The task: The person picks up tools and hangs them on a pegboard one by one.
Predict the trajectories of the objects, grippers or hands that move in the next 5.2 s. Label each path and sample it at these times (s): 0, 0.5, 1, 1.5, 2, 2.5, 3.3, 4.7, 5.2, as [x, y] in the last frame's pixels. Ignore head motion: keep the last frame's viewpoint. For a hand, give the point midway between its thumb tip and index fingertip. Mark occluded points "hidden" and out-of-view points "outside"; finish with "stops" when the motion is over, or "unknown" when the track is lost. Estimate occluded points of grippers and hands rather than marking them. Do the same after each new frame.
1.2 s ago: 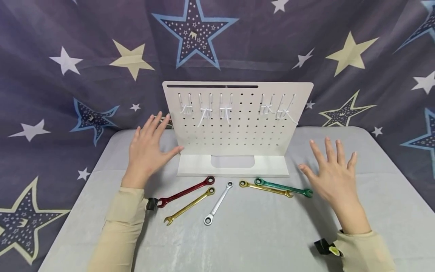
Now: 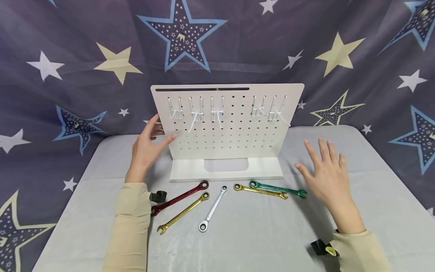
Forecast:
green ratchet wrench: [278, 189] [278, 189] [278, 189] [278, 189] [278, 189] [277, 189] [280, 190] [276, 179] [278, 171]
left hand: [163, 123] [165, 127] [166, 129] [165, 129] [165, 131] [165, 131] [165, 130] [166, 134] [165, 136]
right hand: [295, 151] [291, 152] [290, 158] [282, 166] [281, 178] [277, 191] [282, 193] [279, 180] [279, 174]

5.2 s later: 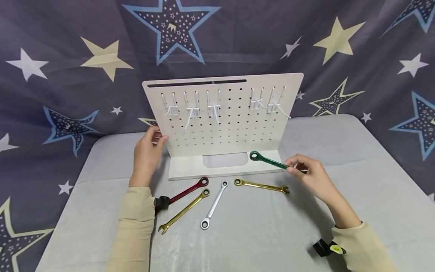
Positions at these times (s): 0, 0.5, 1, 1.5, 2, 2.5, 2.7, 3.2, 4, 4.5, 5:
green ratchet wrench: [279, 164] [285, 158] [294, 150] [301, 145] [304, 142] [301, 141] [299, 140] [295, 137] [285, 130] [282, 129] [279, 128]
right hand: [280, 167] [284, 161] [292, 155] [299, 151] [300, 149] [298, 147] [296, 146] [291, 144] [280, 136] [277, 135] [274, 134]

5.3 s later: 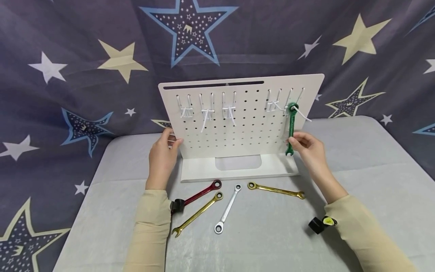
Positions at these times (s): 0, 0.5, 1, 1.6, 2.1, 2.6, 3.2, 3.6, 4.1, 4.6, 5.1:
right hand: [284, 137] [282, 135] [281, 135] [287, 142] [282, 153] [279, 167] [275, 181] [270, 189] stops

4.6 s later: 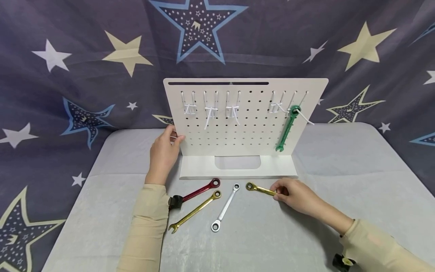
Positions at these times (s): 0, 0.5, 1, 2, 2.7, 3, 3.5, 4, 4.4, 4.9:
gold ratchet wrench: [274, 193] [274, 191] [275, 186] [270, 173] [271, 160] [276, 155] [288, 149] [294, 144] [292, 142] [287, 139]
right hand: [267, 194] [268, 193] [268, 187] [264, 174] [265, 162] [269, 157] [281, 151] [287, 145] [286, 143] [280, 140]

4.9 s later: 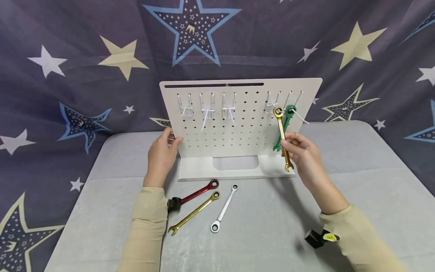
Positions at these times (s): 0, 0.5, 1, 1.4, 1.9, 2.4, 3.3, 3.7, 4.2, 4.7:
gold ratchet wrench: [283, 139] [280, 135] [276, 132] [274, 130] [268, 127] stops
right hand: [277, 139] [273, 136] [269, 134] [267, 132] [262, 132] [262, 132] [280, 136] [295, 128] [300, 121] [294, 121]

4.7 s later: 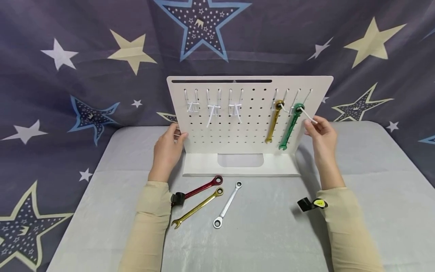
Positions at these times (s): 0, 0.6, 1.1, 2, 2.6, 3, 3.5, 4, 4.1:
silver double-ring wrench: [228, 203] [228, 203] [228, 203] [228, 203] [228, 203] [228, 204] [228, 203] [228, 194] [229, 193]
left hand: [181, 131] [179, 132] [185, 147] [224, 187] [230, 194] [229, 194] [229, 195] [228, 187] [229, 186]

